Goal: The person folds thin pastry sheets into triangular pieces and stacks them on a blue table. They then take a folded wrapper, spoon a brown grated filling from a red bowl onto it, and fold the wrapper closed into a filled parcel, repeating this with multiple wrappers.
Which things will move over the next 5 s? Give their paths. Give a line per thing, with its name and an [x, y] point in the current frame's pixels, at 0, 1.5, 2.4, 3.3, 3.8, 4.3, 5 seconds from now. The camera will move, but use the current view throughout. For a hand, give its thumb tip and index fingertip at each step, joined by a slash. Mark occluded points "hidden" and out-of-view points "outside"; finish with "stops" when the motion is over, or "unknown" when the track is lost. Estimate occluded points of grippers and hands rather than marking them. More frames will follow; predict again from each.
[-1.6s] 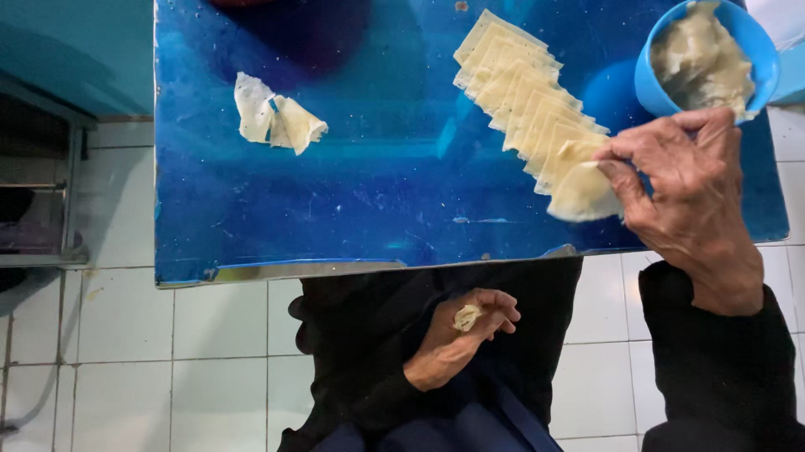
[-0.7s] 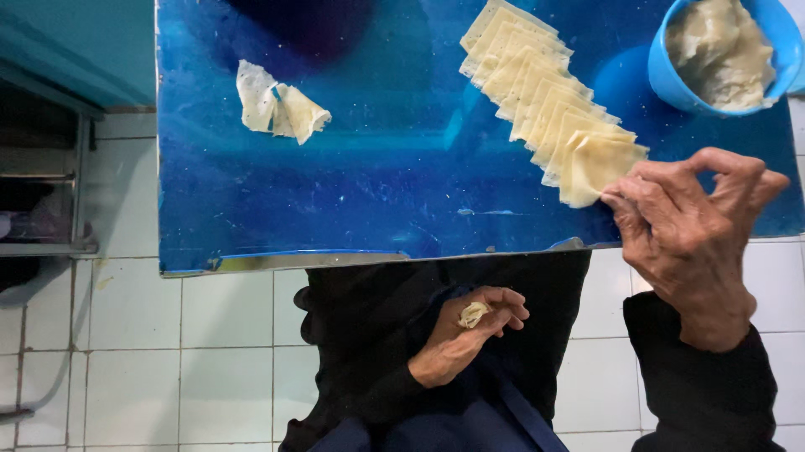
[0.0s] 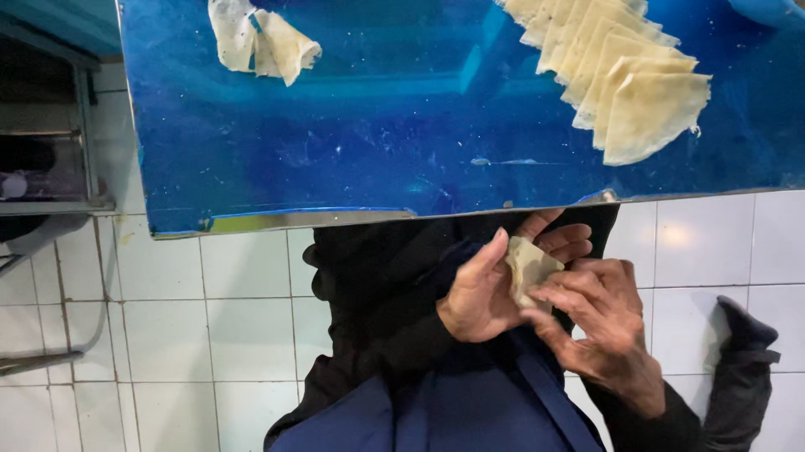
folded pastry wrapper: [531, 271] [546, 298] [549, 318] [550, 310] [542, 297] [534, 303] [575, 293]
left hand: [502, 225]/[565, 206] [565, 323]/[586, 243] [554, 323]/[593, 260] [558, 301]/[589, 244] [552, 274]/[588, 236] [531, 270]/[575, 231] [545, 311]/[554, 247]
right hand: [525, 309]/[538, 289] [562, 307]/[562, 300] [582, 314]/[570, 299] [579, 307]/[576, 294] [551, 302]/[560, 288] [541, 311]/[550, 300] [596, 301]/[598, 276]

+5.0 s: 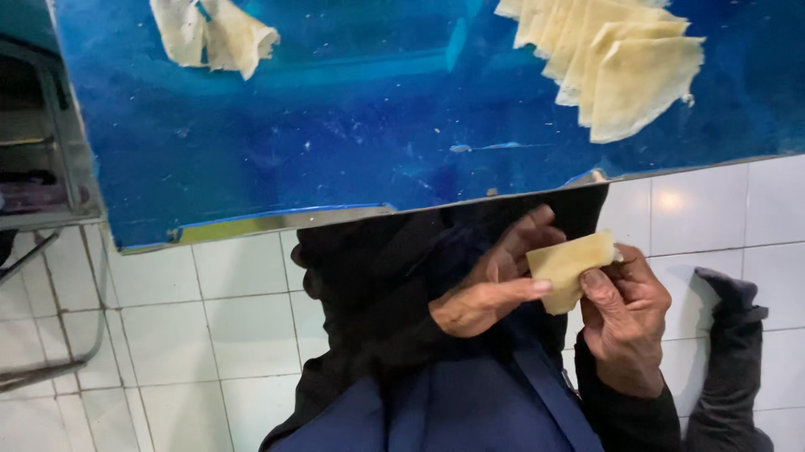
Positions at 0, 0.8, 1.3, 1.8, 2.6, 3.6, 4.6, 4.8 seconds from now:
folded pastry wrapper: [569, 266] [561, 256] [561, 264] [550, 264] [517, 256] [533, 236] [559, 250] [560, 255]
folded pastry wrapper: hidden hidden hidden hidden [691, 191] [661, 88] [662, 102] [662, 102]
left hand: [538, 287]/[546, 220] [553, 276]/[556, 231] [556, 306]/[556, 249] [547, 283]/[544, 253] [510, 261]/[512, 239] [524, 249]/[527, 223] [548, 259]/[556, 239] [551, 276]/[557, 245]
right hand: [591, 273]/[592, 247] [571, 287]/[576, 270] [583, 286]/[574, 283] [571, 290]/[573, 278] [719, 192]/[733, 183] [647, 148]/[668, 116] [579, 271]/[577, 259] [583, 272]/[580, 262]

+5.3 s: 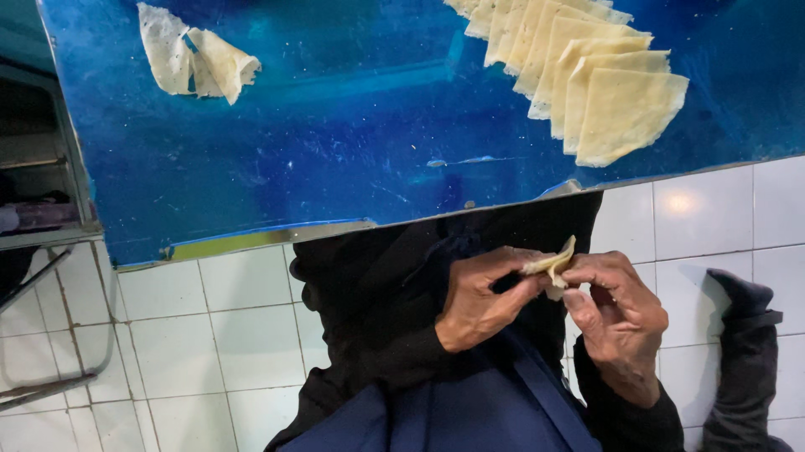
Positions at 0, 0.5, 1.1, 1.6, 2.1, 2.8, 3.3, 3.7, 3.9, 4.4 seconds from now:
folded pastry wrapper: [551, 266] [551, 266] [545, 268] [548, 272] [552, 271] [548, 269] [552, 263] [546, 263] [538, 256] [538, 247]
left hand: [538, 280]/[548, 259] [545, 277]/[550, 259] [547, 278]/[545, 261] [546, 276]/[548, 260] [549, 280]/[556, 261] [550, 290]/[552, 263] [553, 288]/[554, 259] [534, 267]/[549, 249] [524, 262]/[540, 244] [538, 272]/[542, 245]
right hand: [569, 292]/[569, 276] [569, 282]/[566, 272] [568, 285]/[570, 265] [581, 284]/[564, 278] [571, 288]/[563, 280] [562, 281]/[560, 274] [575, 276]/[565, 275] [575, 265]/[559, 262] [562, 273]/[551, 265] [557, 276]/[549, 268]

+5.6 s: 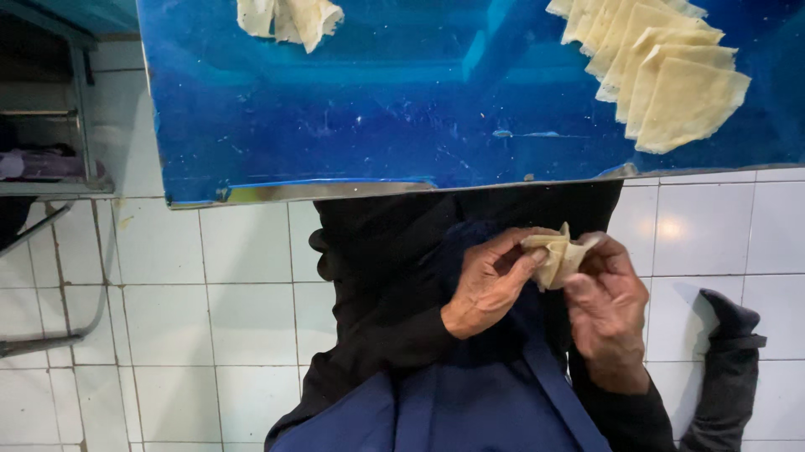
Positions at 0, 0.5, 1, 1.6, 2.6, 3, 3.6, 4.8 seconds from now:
folded pastry wrapper: [548, 256] [536, 256] [510, 240] [505, 240] [348, 43] [256, 13] [231, 21] hidden
folded pastry wrapper with small holes: [575, 256] [624, 265] [696, 65] [681, 111] [691, 100] stops
torn pastry scraps: [288, 19] [288, 19] [288, 19] [288, 19] [288, 19] [288, 19] outside [469, 211]
left hand: [544, 253]/[556, 236] [508, 255]/[519, 237] [501, 234]/[508, 219] [496, 236]/[504, 223] [328, 35]/outside outside [229, 2]/outside unknown
right hand: [580, 276]/[584, 245] [632, 277]/[659, 244] [712, 81]/[737, 56] [673, 127]/[682, 124] [714, 65]/[710, 50] [739, 46]/[749, 27] outside [511, 167]/[502, 188]

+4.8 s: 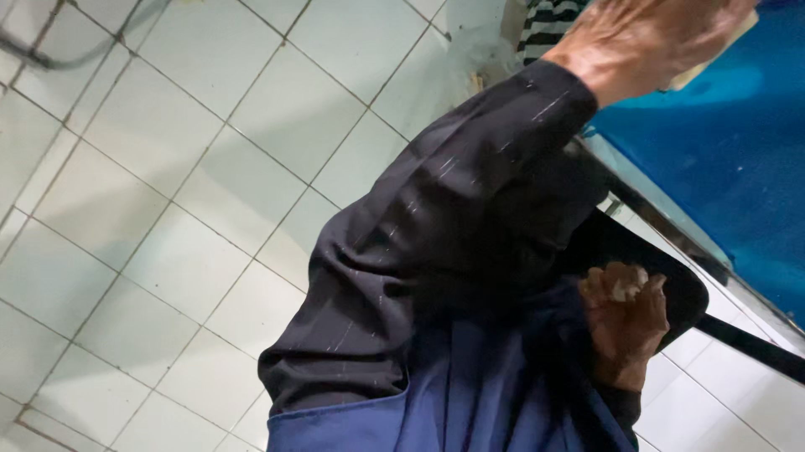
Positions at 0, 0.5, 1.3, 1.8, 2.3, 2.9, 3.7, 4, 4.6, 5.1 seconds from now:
folded pastry wrapper: hidden hidden outside outside outside outside [733, 24] stops
right hand: [657, 269]/[631, 277] [638, 262]/[624, 260] [662, 274]/[651, 262] [631, 271]/[621, 261] [660, 232]/[652, 224] [616, 252]/[612, 242] outside outside outside outside

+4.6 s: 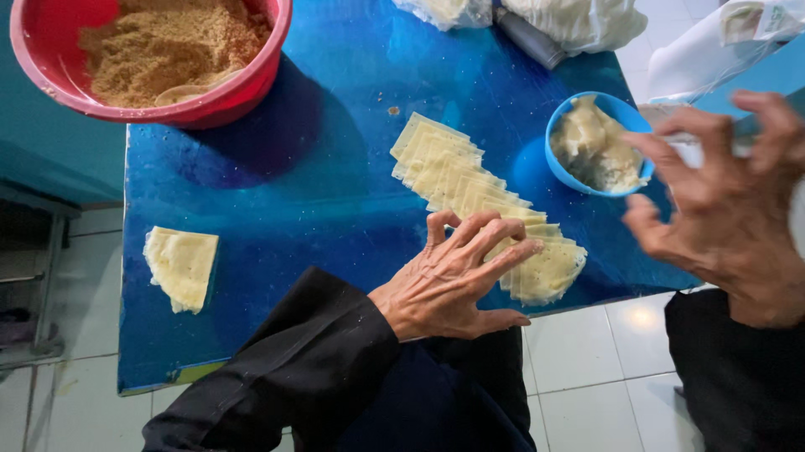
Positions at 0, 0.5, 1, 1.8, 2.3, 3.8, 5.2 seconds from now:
left hand: [519, 331]/[537, 243] [517, 326]/[533, 241] [518, 318]/[531, 234] [517, 314]/[530, 234] [517, 315]/[531, 235] [522, 316]/[534, 231] [514, 283]/[515, 220]
right hand: [646, 194]/[638, 146] [586, 196]/[590, 156] [586, 201]/[591, 173] [602, 204]/[631, 174] [613, 204]/[622, 184] [606, 215]/[610, 178] [620, 221]/[620, 198]

